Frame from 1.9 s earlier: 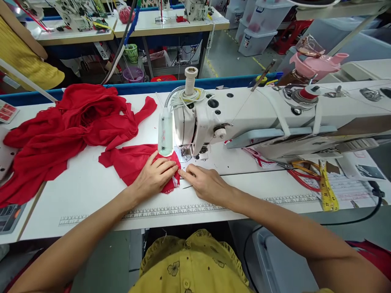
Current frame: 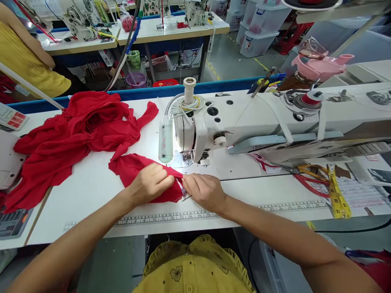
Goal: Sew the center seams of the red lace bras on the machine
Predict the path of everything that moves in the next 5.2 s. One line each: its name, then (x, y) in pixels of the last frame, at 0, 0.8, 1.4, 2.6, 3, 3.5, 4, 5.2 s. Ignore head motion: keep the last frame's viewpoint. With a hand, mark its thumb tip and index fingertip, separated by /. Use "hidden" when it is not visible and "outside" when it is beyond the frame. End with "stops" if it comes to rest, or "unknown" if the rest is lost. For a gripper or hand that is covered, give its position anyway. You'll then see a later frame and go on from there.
red lace bra piece: (145, 176) (142, 176) (150, 183) (147, 163) (147, 159) (146, 159) (145, 157) (147, 159)
thin metal awl: (186, 199) (186, 207) hidden (194, 189) (192, 185) (192, 184) hidden (196, 193)
left hand: (168, 176)/(169, 183) (169, 189)/(172, 195) (179, 166)/(180, 158) (176, 174)/(183, 170) (176, 170)/(183, 167) (175, 170)/(182, 165) (175, 167)/(180, 165) (178, 180)/(182, 173)
right hand: (185, 181)/(185, 183) (182, 187)/(180, 185) (188, 177)/(183, 175) (197, 177)/(187, 175) (198, 175)/(185, 168) (196, 176)/(185, 167) (195, 175)/(185, 165) (195, 182)/(188, 179)

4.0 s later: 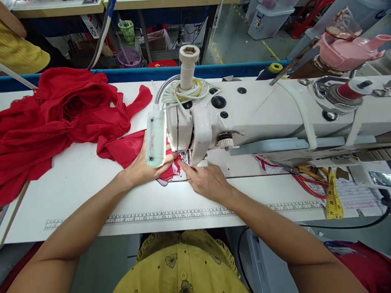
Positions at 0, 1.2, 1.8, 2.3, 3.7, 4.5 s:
thin metal awl: hidden (190, 192) (185, 193) (185, 194) (188, 187) (186, 185)
left hand: (169, 163)/(174, 161) (172, 178)/(175, 170) (166, 175)/(176, 172) (174, 178)/(179, 168) (175, 171)/(182, 160) (174, 170)/(182, 161)
right hand: (190, 172)/(179, 161) (189, 180)/(182, 177) (186, 177)/(183, 178) (186, 178)/(182, 178) (189, 174)/(184, 173) (190, 173)/(181, 166)

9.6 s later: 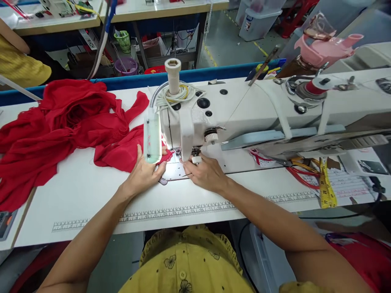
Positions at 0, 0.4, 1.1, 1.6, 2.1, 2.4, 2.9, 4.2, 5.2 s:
red lace bra piece: (129, 151) (121, 165) (173, 240) (166, 180) (167, 180) (169, 180) (171, 188) (172, 184) (158, 189)
pink-handled thread snips: hidden hidden (234, 146) (234, 146) (234, 146) hidden hidden (243, 147) (191, 182)
thin metal awl: hidden (189, 183) (272, 223) (214, 196) (188, 184) (179, 180) hidden hidden hidden
left hand: (164, 162)/(168, 158) (155, 171)/(158, 168) (128, 211)/(140, 198) (185, 201)/(185, 179) (197, 215)/(191, 186) (178, 188)/(179, 174) (182, 176)/(181, 178) (180, 174)/(179, 177) (173, 176)/(173, 184)
right hand: (190, 166)/(184, 166) (185, 172)/(180, 170) (219, 224)/(219, 213) (196, 187)/(191, 177) (187, 171)/(180, 171) (190, 168)/(188, 161) (189, 172)/(186, 168) (250, 151)/(246, 149) (191, 188)/(195, 185)

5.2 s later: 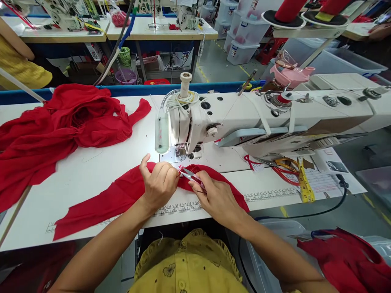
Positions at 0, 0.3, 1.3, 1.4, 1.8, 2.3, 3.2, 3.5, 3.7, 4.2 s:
red lace bra piece: (162, 183) (163, 183) (172, 177) (171, 178) (171, 179) (167, 179) (168, 176) (171, 178) (170, 178) (174, 180)
pink-handled thread snips: (192, 177) (191, 176) (233, 156) stops
left hand: (176, 171)/(176, 178) (176, 172)/(176, 180) (181, 184)/(190, 175) (182, 188)/(188, 175) (181, 189)/(186, 177) (183, 200)/(187, 188) (191, 200)/(188, 182) (191, 201)/(189, 181) (195, 204)/(189, 181) (173, 179)/(177, 174)
right hand: (192, 182)/(195, 181) (191, 181)/(194, 181) (206, 175)/(202, 165) (216, 167)/(211, 156) (182, 167)/(180, 167) (179, 168)/(178, 168) (180, 167)/(182, 169) (179, 165)/(181, 166) (185, 164)/(182, 164) (183, 187)/(182, 173)

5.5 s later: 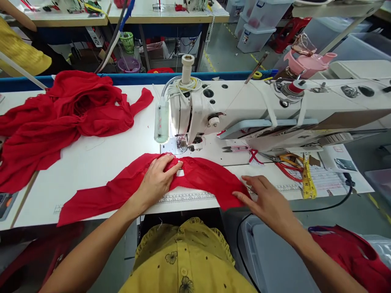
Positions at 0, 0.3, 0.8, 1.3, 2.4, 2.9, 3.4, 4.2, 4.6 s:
thin metal awl: (248, 186) (236, 193) (216, 205) hidden (181, 169) hidden hidden hidden hidden
left hand: (173, 172)/(181, 164) (173, 172)/(181, 164) (173, 171)/(181, 164) (173, 171)/(181, 163) (171, 168)/(177, 160) (175, 181)/(174, 158) (175, 182)/(174, 156) (175, 182)/(174, 157) (174, 182)/(179, 166)
right hand: (238, 186)/(240, 182) (255, 194)/(265, 193) (219, 192)/(210, 182) (234, 176)/(222, 170) (184, 168)/(179, 157) (183, 187)/(179, 157) stops

